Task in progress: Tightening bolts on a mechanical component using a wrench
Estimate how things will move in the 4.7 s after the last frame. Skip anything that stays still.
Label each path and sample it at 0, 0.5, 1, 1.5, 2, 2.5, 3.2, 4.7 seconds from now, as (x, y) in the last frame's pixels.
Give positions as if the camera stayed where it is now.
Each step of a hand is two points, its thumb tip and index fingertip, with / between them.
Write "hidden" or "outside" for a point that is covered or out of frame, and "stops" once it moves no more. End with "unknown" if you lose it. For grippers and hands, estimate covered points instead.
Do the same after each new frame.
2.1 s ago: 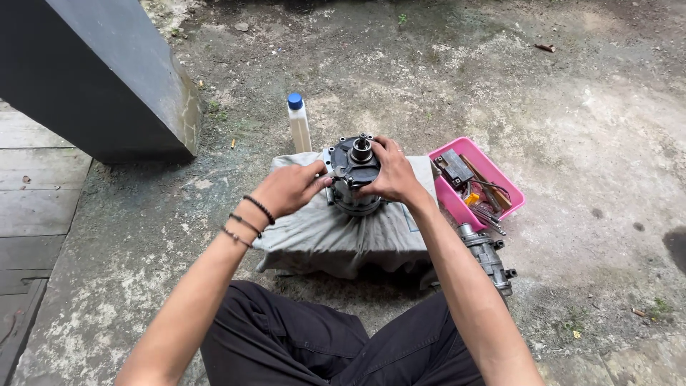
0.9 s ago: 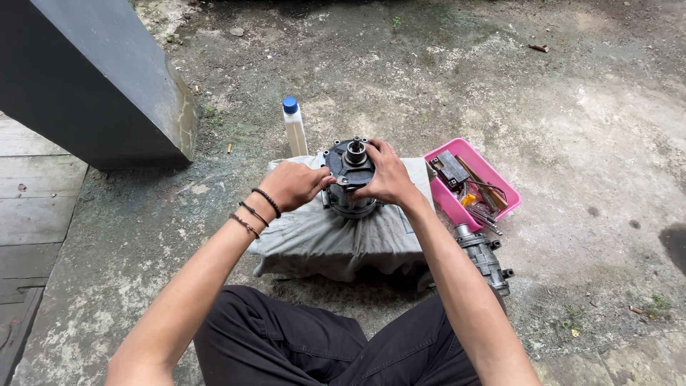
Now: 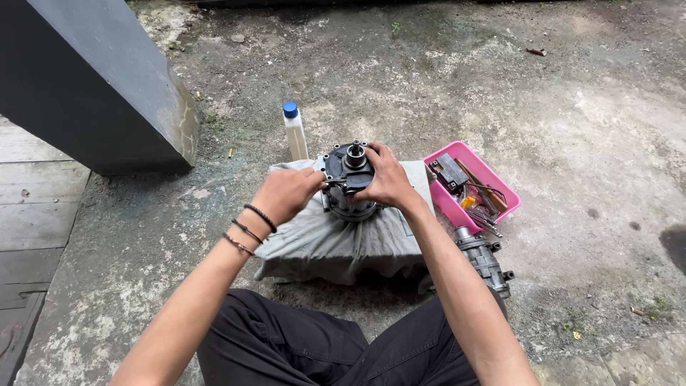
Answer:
left hand: (320, 183)/(315, 181) (325, 178)/(319, 171) (326, 178)/(320, 171) (329, 174)/(325, 166) (326, 176)/(320, 168) (321, 194)/(315, 193) (313, 191)/(306, 187) (331, 197)/(328, 192)

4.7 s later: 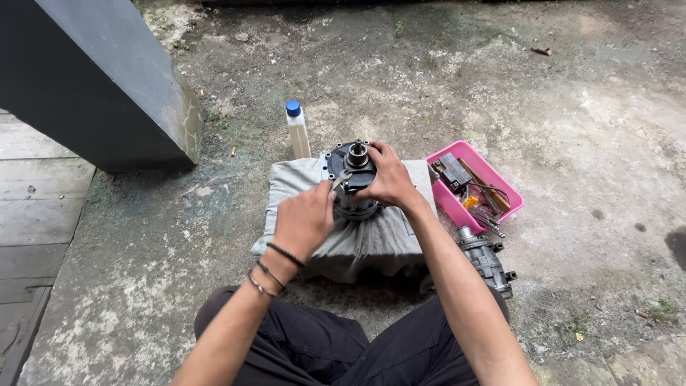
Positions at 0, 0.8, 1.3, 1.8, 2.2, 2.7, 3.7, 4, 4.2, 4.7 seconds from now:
left hand: (333, 196)/(329, 191) (324, 179)/(316, 176) (322, 197)/(322, 197) (322, 197)/(325, 180) (325, 186)/(327, 177) (326, 182)/(320, 181) (321, 188)/(321, 187) (319, 179)/(313, 171) (321, 177)/(316, 169) (323, 186)/(316, 183)

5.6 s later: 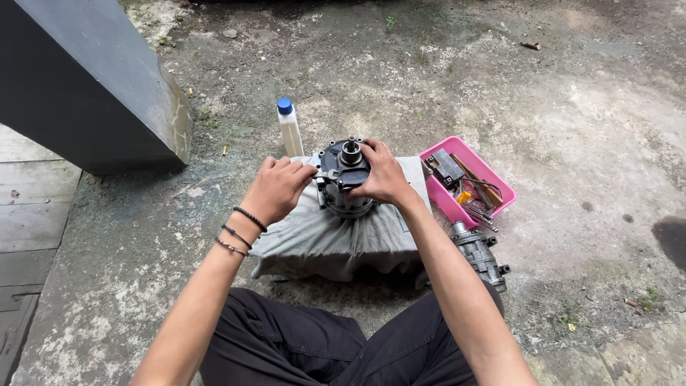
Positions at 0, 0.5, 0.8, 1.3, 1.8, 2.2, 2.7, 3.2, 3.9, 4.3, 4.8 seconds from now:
silver open-end wrench: (323, 175) (325, 175) (327, 177) (330, 193) (324, 180) (325, 179) (336, 193) (323, 184) (328, 179) (335, 191) (334, 189)
left hand: (314, 178)/(308, 174) (317, 176)/(310, 171) (319, 178)/(312, 174) (332, 205)/(329, 203) (312, 182)/(307, 180) (317, 182)/(312, 178) (341, 211)/(330, 206) (315, 192)/(314, 185) (319, 182)/(319, 176) (334, 203)/(326, 201) (330, 200)/(325, 192)

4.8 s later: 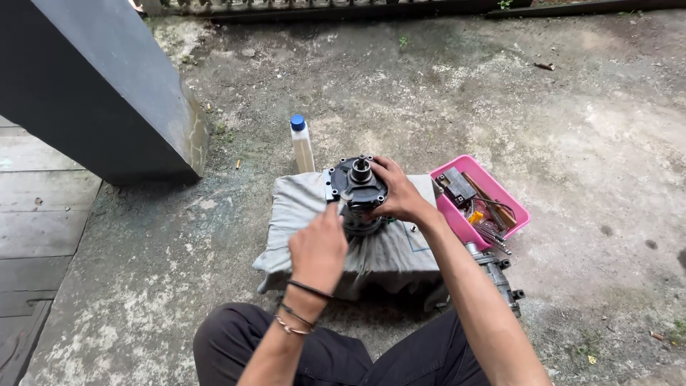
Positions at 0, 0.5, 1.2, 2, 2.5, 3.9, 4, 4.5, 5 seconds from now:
silver open-end wrench: (341, 207) (334, 192) (337, 196) (334, 200) (333, 195) stops
left hand: (336, 218)/(332, 209) (326, 194)/(326, 188) (332, 198)/(326, 195) (323, 206)/(323, 202) (325, 196)/(318, 194) (327, 200)/(322, 195) (328, 194)/(320, 189) stops

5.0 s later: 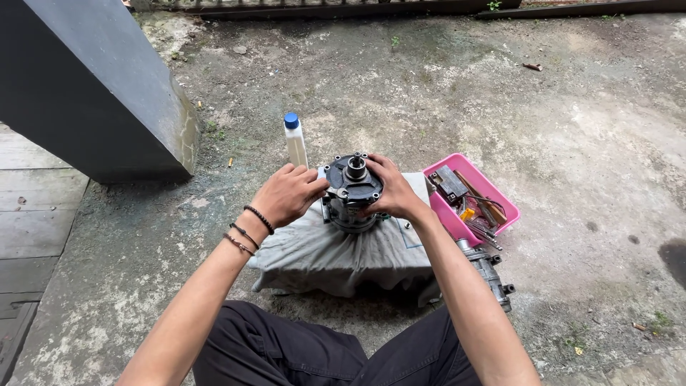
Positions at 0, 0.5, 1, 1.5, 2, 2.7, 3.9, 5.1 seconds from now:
silver open-end wrench: (331, 191) (334, 200) (335, 207) (332, 195) (344, 205) (332, 194) (337, 211) (329, 197)
left hand: (328, 193)/(319, 186) (328, 209)/(323, 206) (333, 223)/(329, 213) (321, 197)/(314, 199) (348, 223)/(335, 212) (319, 199)/(321, 192) (333, 224)/(332, 221) (318, 199)/(309, 201)

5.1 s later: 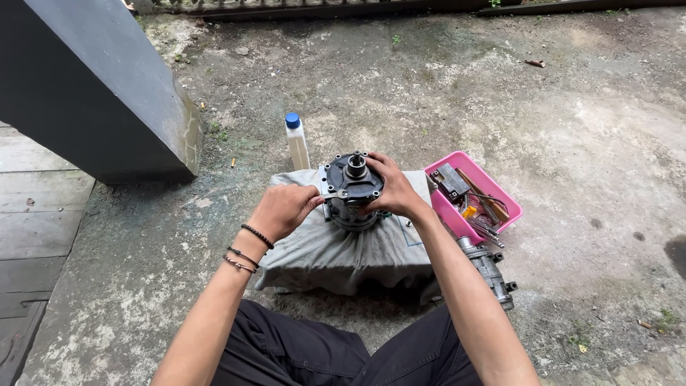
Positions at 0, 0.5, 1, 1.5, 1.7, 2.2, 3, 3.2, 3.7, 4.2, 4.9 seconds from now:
silver open-end wrench: (330, 196) (351, 209) (324, 205) (325, 198) (328, 194) (333, 186) (328, 199) (328, 192) (331, 193) (342, 207) (333, 202)
left hand: (319, 198)/(310, 200) (367, 228)/(354, 225) (314, 221)/(306, 226) (311, 206)/(307, 202) (312, 201)/(310, 198) (323, 184)/(315, 177) (326, 210)/(322, 210) (318, 199)/(310, 206) (323, 196)/(314, 196) (344, 223)/(335, 221) (322, 213)/(321, 210)

